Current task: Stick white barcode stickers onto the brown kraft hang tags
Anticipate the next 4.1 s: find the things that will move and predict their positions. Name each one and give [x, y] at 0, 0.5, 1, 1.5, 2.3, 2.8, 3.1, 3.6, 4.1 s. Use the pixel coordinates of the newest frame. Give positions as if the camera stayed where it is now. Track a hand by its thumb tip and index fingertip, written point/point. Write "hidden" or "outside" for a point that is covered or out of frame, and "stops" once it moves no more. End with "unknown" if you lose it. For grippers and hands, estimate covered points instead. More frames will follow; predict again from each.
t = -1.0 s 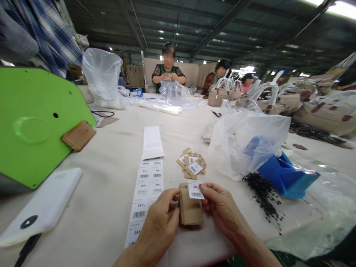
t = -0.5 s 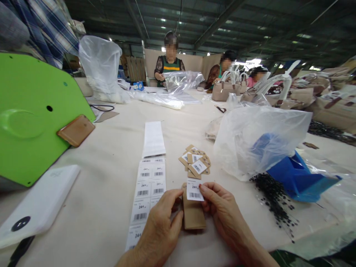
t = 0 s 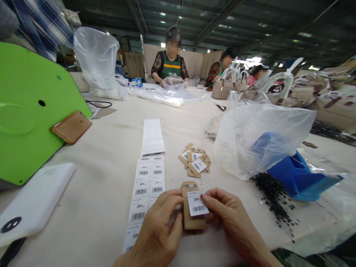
white barcode sticker: [197, 203] [195, 203] [194, 204] [194, 204] [192, 205] [191, 206] [193, 206] [197, 207] [201, 208]
brown kraft hang tag: [194, 204] [194, 204] [194, 204] [194, 204] [194, 204] [194, 204] [194, 204] [197, 206] [200, 207]
left hand: [178, 210]/[189, 205] [178, 214]/[188, 210] [178, 215]/[189, 209] [176, 212]/[190, 205] [178, 216]/[192, 210] [177, 217]/[193, 212] [176, 216]/[192, 213] [176, 214]/[190, 202] [175, 215]/[189, 204]
right hand: [202, 194]/[205, 203] [199, 194]/[201, 205] [198, 195]/[200, 205] [197, 195]/[201, 205] [198, 199]/[204, 201] [201, 219]/[198, 200] [202, 192]/[200, 190] [196, 184]/[200, 187] [198, 188]/[204, 188]

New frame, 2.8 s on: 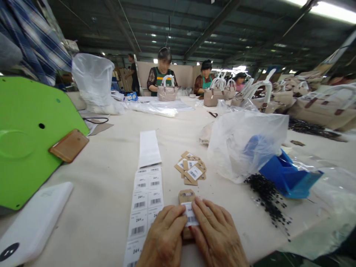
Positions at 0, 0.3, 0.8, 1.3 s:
white barcode sticker: [190, 214] [192, 213] [195, 214] [199, 214]
brown kraft hang tag: [190, 212] [190, 212] [195, 213] [198, 213]
left hand: [177, 225]/[192, 219] [176, 225]/[191, 220] [176, 222]/[188, 210] [175, 224]/[188, 212]
right hand: [201, 225]/[196, 206] [200, 198]/[198, 197] [193, 191]/[198, 194] [195, 195]/[201, 194]

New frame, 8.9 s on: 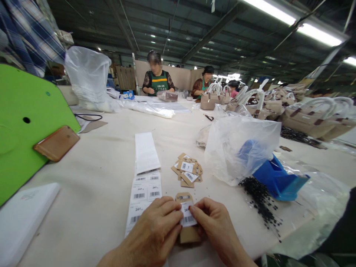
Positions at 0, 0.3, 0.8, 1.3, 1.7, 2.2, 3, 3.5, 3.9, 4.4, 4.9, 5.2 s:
white barcode sticker: [188, 214] [188, 214] [186, 217] [186, 216] [186, 217] [186, 215] [185, 221] [185, 226] [199, 208] [190, 215] stops
left hand: [177, 224]/[188, 224] [172, 226]/[186, 210] [172, 232]/[183, 206] [172, 231]/[180, 204] [173, 232]/[180, 204] [173, 233]/[182, 208] [177, 230]/[184, 214] [174, 228]/[179, 209] [177, 233]/[185, 213] [172, 238]/[185, 215] [173, 241]/[184, 216] [172, 237]/[184, 216]
right hand: [190, 206]/[193, 217] [190, 206]/[192, 217] [190, 210]/[189, 219] [193, 214]/[189, 220] [194, 215]/[190, 222] [195, 219]/[191, 225] [198, 227]/[192, 226] [197, 235]/[191, 238] [204, 206]/[202, 214] [192, 206]/[194, 217] [191, 208]/[194, 221] [191, 208]/[195, 223]

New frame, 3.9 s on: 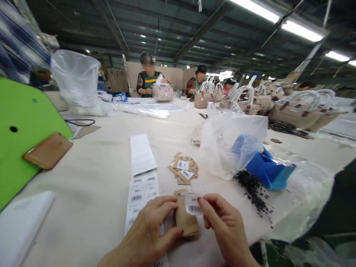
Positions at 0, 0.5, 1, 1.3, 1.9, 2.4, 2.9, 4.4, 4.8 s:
white barcode sticker: [194, 204] [186, 212] [186, 214] [186, 214] [186, 213] [187, 211] [185, 213] stops
left hand: [175, 230]/[181, 210] [170, 236]/[182, 212] [171, 238]/[181, 213] [170, 235]/[180, 214] [171, 235]/[181, 213] [170, 236]/[181, 211] [171, 239]/[180, 214] [173, 233]/[186, 218] [173, 234]/[184, 222]
right hand: [198, 202]/[197, 210] [187, 203]/[191, 213] [186, 205]/[190, 217] [187, 205]/[191, 219] [188, 204]/[190, 216] [189, 203]/[192, 215] [186, 205]/[188, 216] [191, 210]/[191, 215] [192, 210]/[193, 213]

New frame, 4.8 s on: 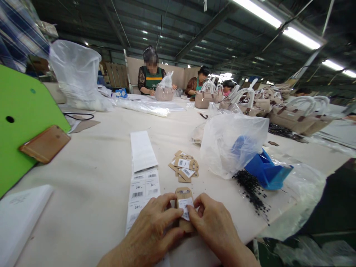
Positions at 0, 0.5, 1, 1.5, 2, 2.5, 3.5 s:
white barcode sticker: [186, 208] [187, 210] [186, 213] [188, 215] [193, 217] [195, 225] [192, 226]
brown kraft hang tag: [186, 210] [186, 210] [186, 210] [186, 210] [189, 211] [190, 219] [189, 221]
left hand: [175, 228]/[187, 217] [179, 230]/[187, 221] [182, 230]/[186, 235] [179, 231]/[183, 239] [174, 236]/[183, 227] [173, 238]/[191, 224] [175, 254]/[186, 248]
right hand: [193, 206]/[195, 208] [195, 216]/[183, 206] [192, 233]/[187, 215] [196, 235]/[190, 225] [215, 250]/[194, 223] [212, 253]/[193, 231] [210, 254]/[193, 234]

